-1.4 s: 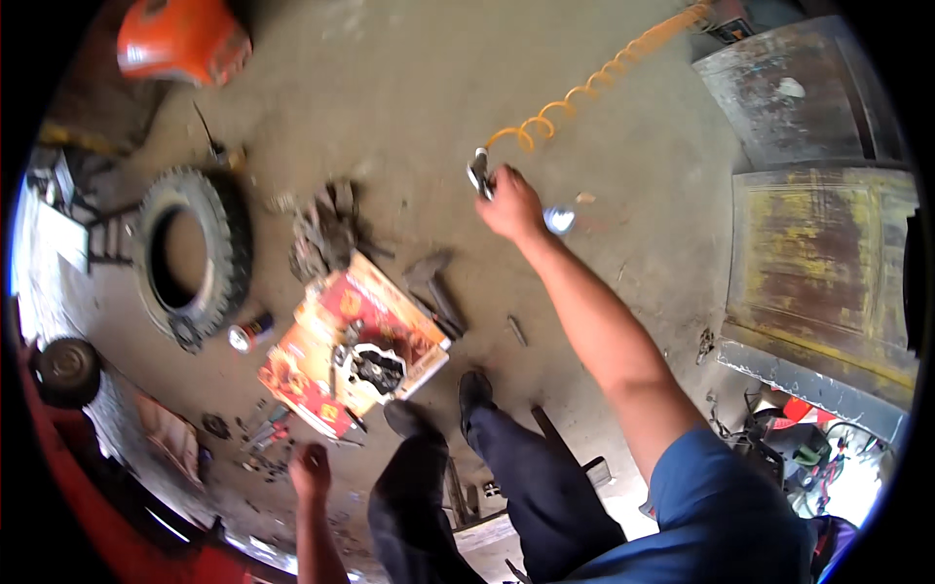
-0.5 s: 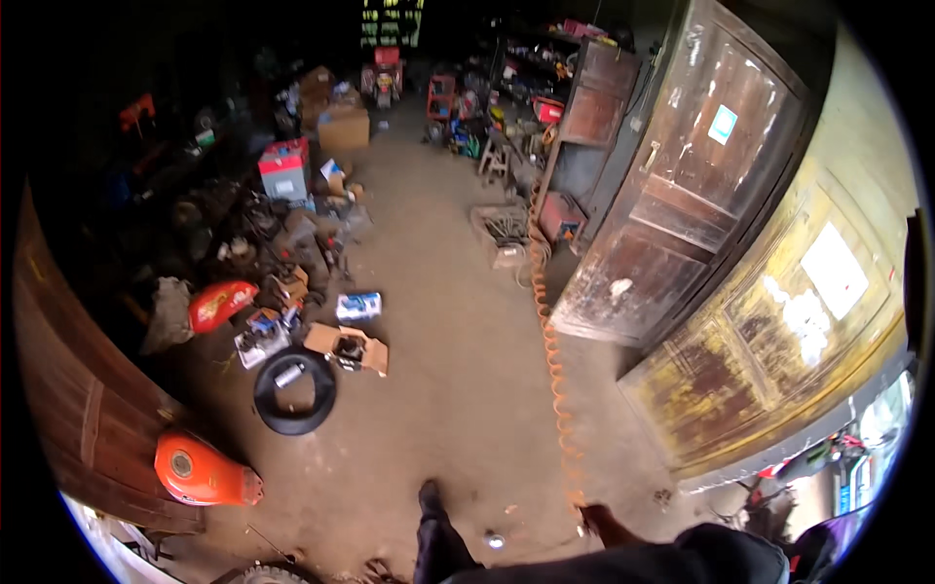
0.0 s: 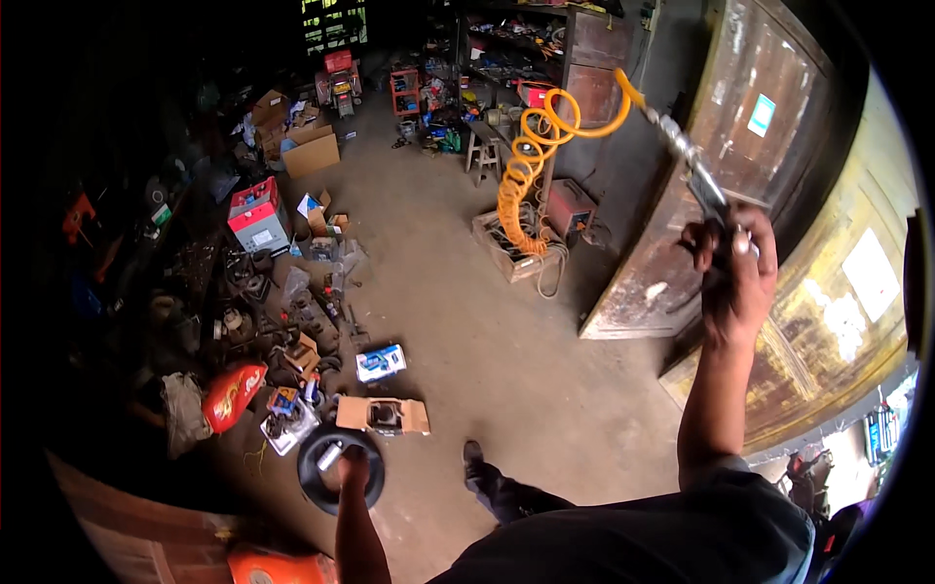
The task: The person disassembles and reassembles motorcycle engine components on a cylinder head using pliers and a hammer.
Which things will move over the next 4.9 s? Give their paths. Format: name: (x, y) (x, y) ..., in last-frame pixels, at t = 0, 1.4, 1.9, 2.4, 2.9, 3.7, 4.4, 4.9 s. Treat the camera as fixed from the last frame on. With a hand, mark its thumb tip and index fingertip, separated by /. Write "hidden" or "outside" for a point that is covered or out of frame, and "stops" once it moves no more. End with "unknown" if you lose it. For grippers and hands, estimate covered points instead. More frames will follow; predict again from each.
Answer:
metal air blow gun: (704, 190) (471, 127) (512, 108) hidden hidden hidden hidden hidden
orange coiled air hose: (523, 168) (461, 151) (485, 151) (517, 167) (526, 186) (526, 186) (526, 186) hidden
left hand: (361, 453)/(359, 450) (456, 142)/(460, 124) (504, 111)/(498, 118) (576, 113)/(575, 115) (517, 148)/(516, 148) (548, 168)/(557, 169) (499, 178)/(504, 180) (513, 208)/(518, 206)
right hand: (742, 234)/(725, 213) (466, 118)/(465, 116) (548, 125)/(551, 130) (498, 153)/(500, 160) (449, 165)/(447, 171) (444, 166)/(442, 174) (404, 199)/(401, 204) (414, 226)/(410, 233)

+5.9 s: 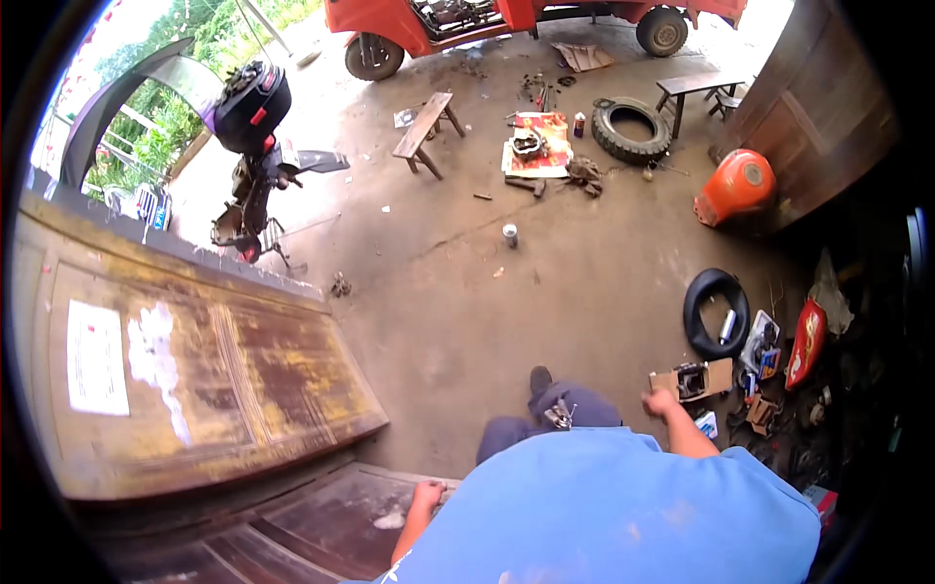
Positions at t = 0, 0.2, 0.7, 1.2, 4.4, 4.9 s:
dark tubular socket: hidden hidden hidden hidden (527, 110) (543, 123)
left hand: (451, 487)/(443, 485) (427, 444)/(420, 447) (354, 231)/(345, 238) (401, 89)/(390, 96) (526, 112)/(522, 111) (554, 121)/(547, 121)
right hand: (645, 396)/(647, 402) (613, 295)/(612, 300) (552, 264)/(551, 270) (497, 202)/(493, 206) unknown

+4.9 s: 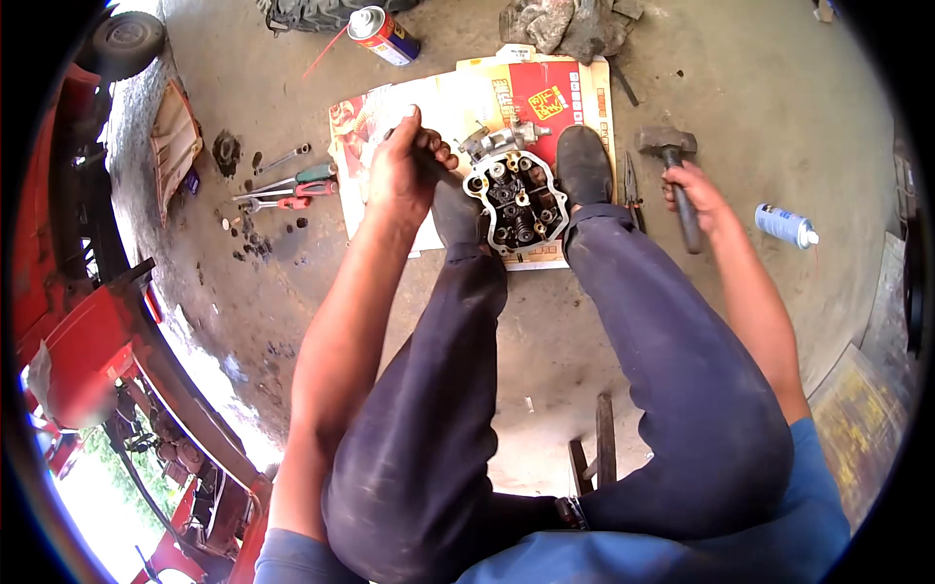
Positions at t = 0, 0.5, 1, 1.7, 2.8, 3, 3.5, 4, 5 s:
short sledge hammer: (675, 169) (676, 204) (678, 208) (679, 209) (679, 208) (678, 206) (659, 129) (494, 116) (607, 97)
dark tubular socket: (424, 155) (465, 148) (469, 135) (483, 151) (490, 142) (487, 139) (470, 137) (471, 142) (474, 151)
left hand: (406, 108)/(412, 140) (434, 86)/(448, 133) (484, 70)/(468, 115) (458, 80)/(462, 128) (470, 98)/(479, 135) (472, 103)/(482, 134) (479, 107)/(494, 136) (507, 123)/(502, 108) (485, 123)/(499, 144)
right hand: (662, 173)/(662, 174) (669, 218)/(671, 221) (666, 216)/(670, 224) (664, 215)/(667, 222) (665, 215)/(669, 220) (661, 216)/(666, 222) (641, 150)/(641, 144) (516, 141)/(529, 116) (596, 119)/(601, 110)

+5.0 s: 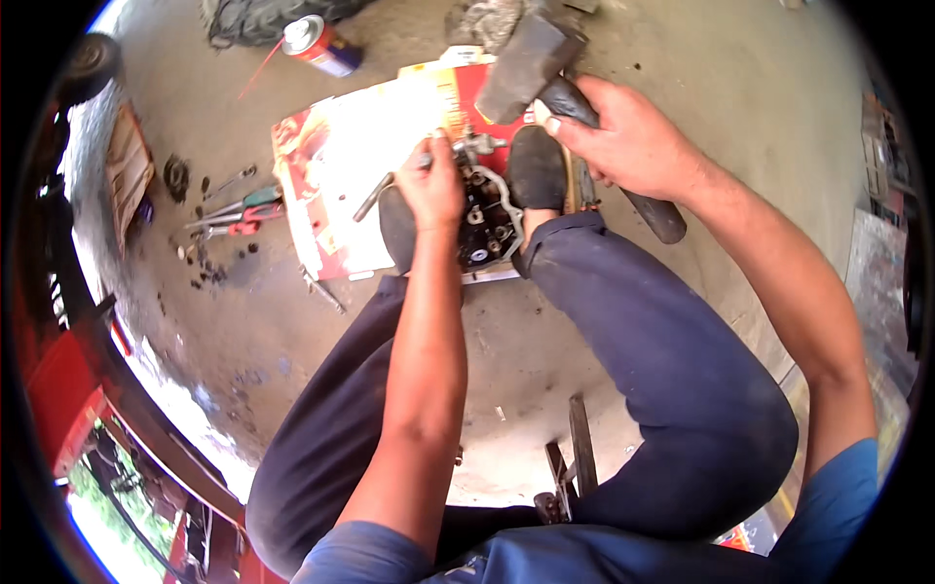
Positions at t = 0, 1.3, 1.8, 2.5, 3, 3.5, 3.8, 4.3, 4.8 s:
short sledge hammer: (567, 102) (648, 194) (651, 194) stops
dark tubular socket: (427, 162) (288, 179) hidden hidden (213, 267) (366, 261) (367, 263) (350, 264) (329, 262)
left hand: (438, 132)/(453, 154) (248, 131)/(271, 140) (74, 181)/(112, 212) unknown
right hand: (555, 126)/(561, 115) (643, 209)/(661, 208) (584, 263)/(528, 227) (252, 410)/(235, 404) (382, 221)/(366, 223) (508, 163)/(504, 159) (497, 179)/(490, 175) (505, 103)/(503, 100) (360, 170)/(356, 170)

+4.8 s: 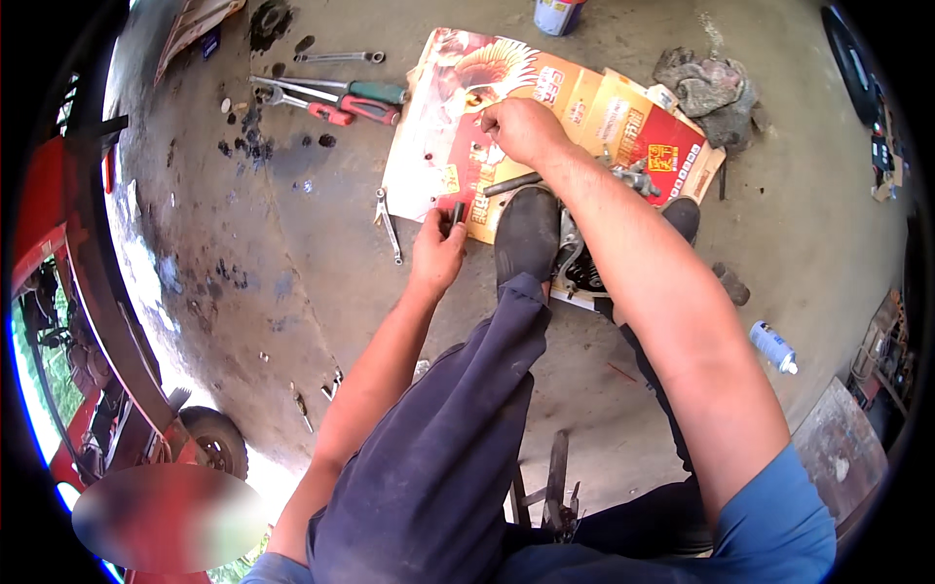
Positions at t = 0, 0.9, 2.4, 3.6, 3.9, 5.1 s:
short sledge hammer: (729, 285) (729, 285) (755, 307) (720, 320) (757, 245) (729, 324)
steel rod punch: (511, 184) (511, 184) (533, 177) (627, 174) (625, 183) (606, 177)
left hand: (462, 223)/(457, 218) (471, 224)/(454, 210) (515, 186)/(516, 167) (657, 171)/(645, 186) (647, 178)/(644, 189) (614, 132)/(600, 167)
right hand: (495, 131)/(487, 128) (668, 287)/(668, 271) (744, 299)/(744, 298) (699, 321)/(696, 313) (728, 236)/(733, 235) (731, 305)/(721, 313)

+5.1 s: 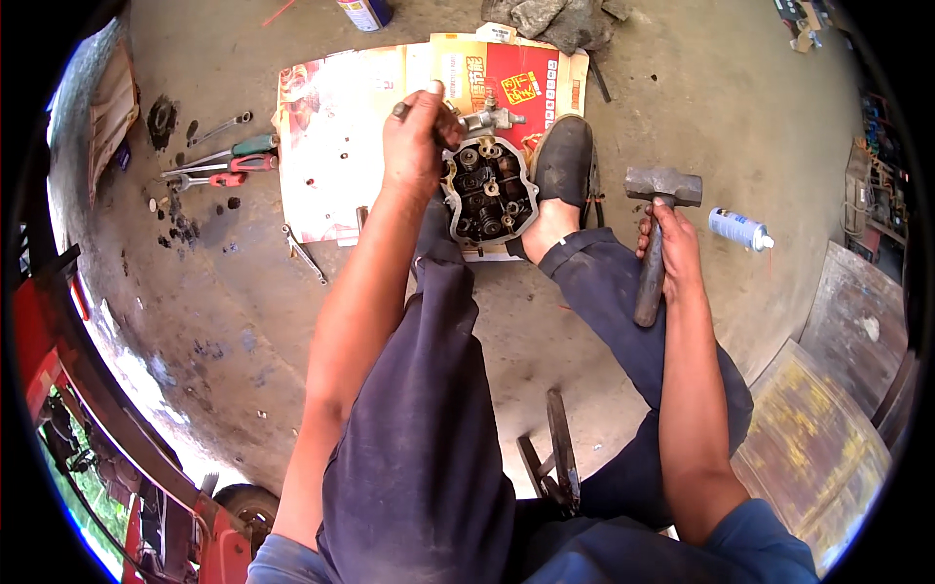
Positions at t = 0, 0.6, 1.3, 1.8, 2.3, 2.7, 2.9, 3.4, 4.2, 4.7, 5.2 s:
short sledge hammer: (659, 216) (626, 173) (566, 18) (655, 193) (649, 195) (649, 194) (643, 186) (662, 127) (649, 190) (642, 201) (642, 201)
steel rod punch: (424, 124) (462, 122) (455, 124) (408, 129) (440, 118) (448, 125) (458, 120) (460, 120) (411, 134) (454, 149) (474, 158)
left hand: (433, 82)/(435, 119) (493, 106)/(494, 133) (485, 107)/(485, 135) (407, 90)/(409, 125) (458, 94)/(457, 117) (475, 91)/(474, 122) (489, 95)/(488, 126) (488, 101)/(489, 130) (408, 94)/(410, 131) (464, 157)/(456, 147) (462, 157)/(458, 149)
right hand: (656, 196)/(650, 209) (611, 165)/(608, 184) (517, 12)/(537, 42) (649, 175)/(643, 191) (642, 179)/(639, 194) (641, 178)/(639, 193) (633, 172)/(634, 185) outside (643, 173)/(639, 189) (635, 193)/(645, 207) (648, 170)/(655, 164)

